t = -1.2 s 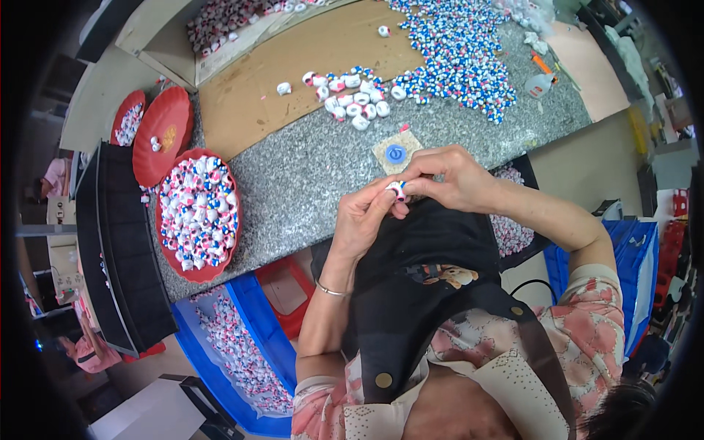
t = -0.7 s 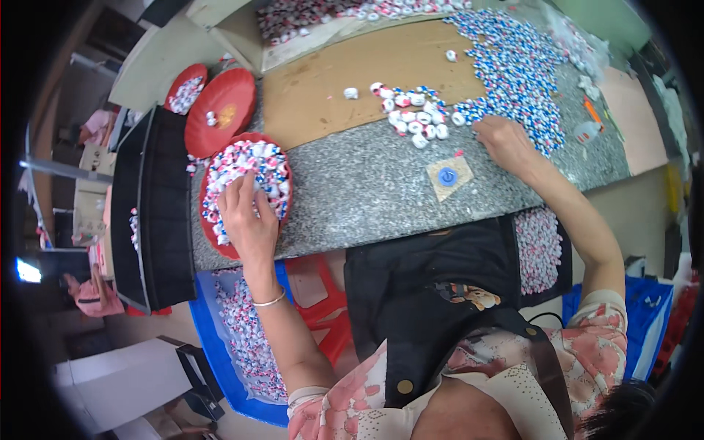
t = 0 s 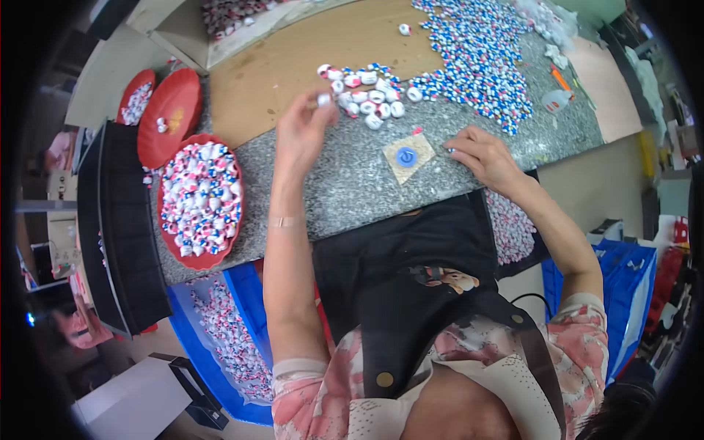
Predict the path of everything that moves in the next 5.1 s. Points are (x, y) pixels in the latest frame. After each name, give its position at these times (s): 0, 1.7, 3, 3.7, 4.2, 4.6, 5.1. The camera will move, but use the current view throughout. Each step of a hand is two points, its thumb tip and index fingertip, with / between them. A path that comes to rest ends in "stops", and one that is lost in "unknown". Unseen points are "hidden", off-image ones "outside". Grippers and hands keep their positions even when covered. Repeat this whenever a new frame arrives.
white and pink toy head: (324, 100) (406, 202) hidden hidden hidden hidden hidden
small blue and white toy body: (451, 150) (416, 199) hidden hidden hidden hidden hidden
white and pink toy head: (324, 70) (324, 70) (333, 68) (366, 206) (357, 199) (366, 191) (405, 184)
small blue and white toy body: hidden hidden hidden hidden (420, 155) (417, 163) (413, 173)
left hand: (335, 108)/(334, 98) (406, 206)/(414, 185) (330, 74)/(328, 60) (370, 216)/(369, 192) (370, 208)/(361, 182) (375, 200)/(365, 181) (406, 193)/(403, 170)
right hand: (457, 154)/(451, 144) (421, 200)/(417, 192) (473, 156)/(461, 148) (461, 161)/(452, 154) (432, 161)/(427, 153) (422, 158)/(419, 154) (421, 178)/(416, 175)

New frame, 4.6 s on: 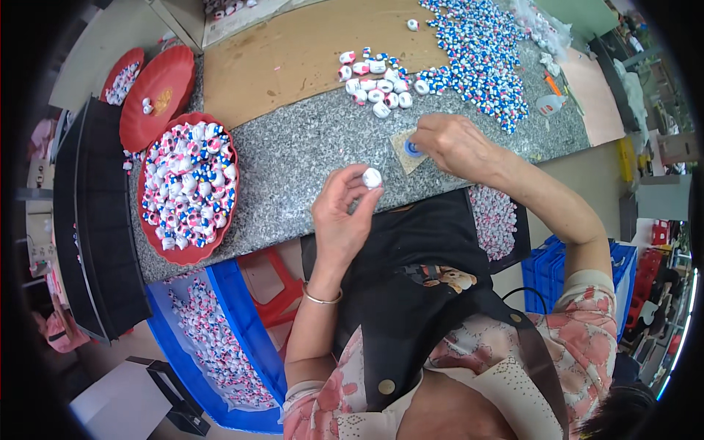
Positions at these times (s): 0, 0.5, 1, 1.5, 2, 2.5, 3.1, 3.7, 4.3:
white and pink toy head: (372, 178) (410, 172) (407, 194) hidden hidden hidden hidden hidden hidden
small blue and white toy body: (420, 152) (417, 162) (414, 191) hidden hidden hidden hidden hidden hidden
white and pink toy head: (345, 73) (345, 73) (345, 73) (345, 73) (342, 75) (377, 141) (383, 176) (387, 183) (369, 180)
small blue and white toy body: hidden hidden hidden hidden (455, 112) (458, 142) (448, 145) (451, 142) (410, 149)
left hand: (376, 190)/(367, 169) (408, 183)/(408, 158) (401, 197)/(411, 180) (187, 168)/(179, 140) (338, 81)/(341, 68) (372, 148)/(376, 124) (386, 187)/(385, 162) (389, 197)/(384, 168) (376, 194)/(367, 167)
right hand: (424, 148)/(420, 144) (426, 167)/(420, 165) (424, 189)/(417, 186) (471, 102)/(464, 97) (463, 117)/(455, 109) (460, 146)/(455, 134) (453, 151)/(447, 140) (457, 150)/(453, 141) (427, 146)/(425, 145)

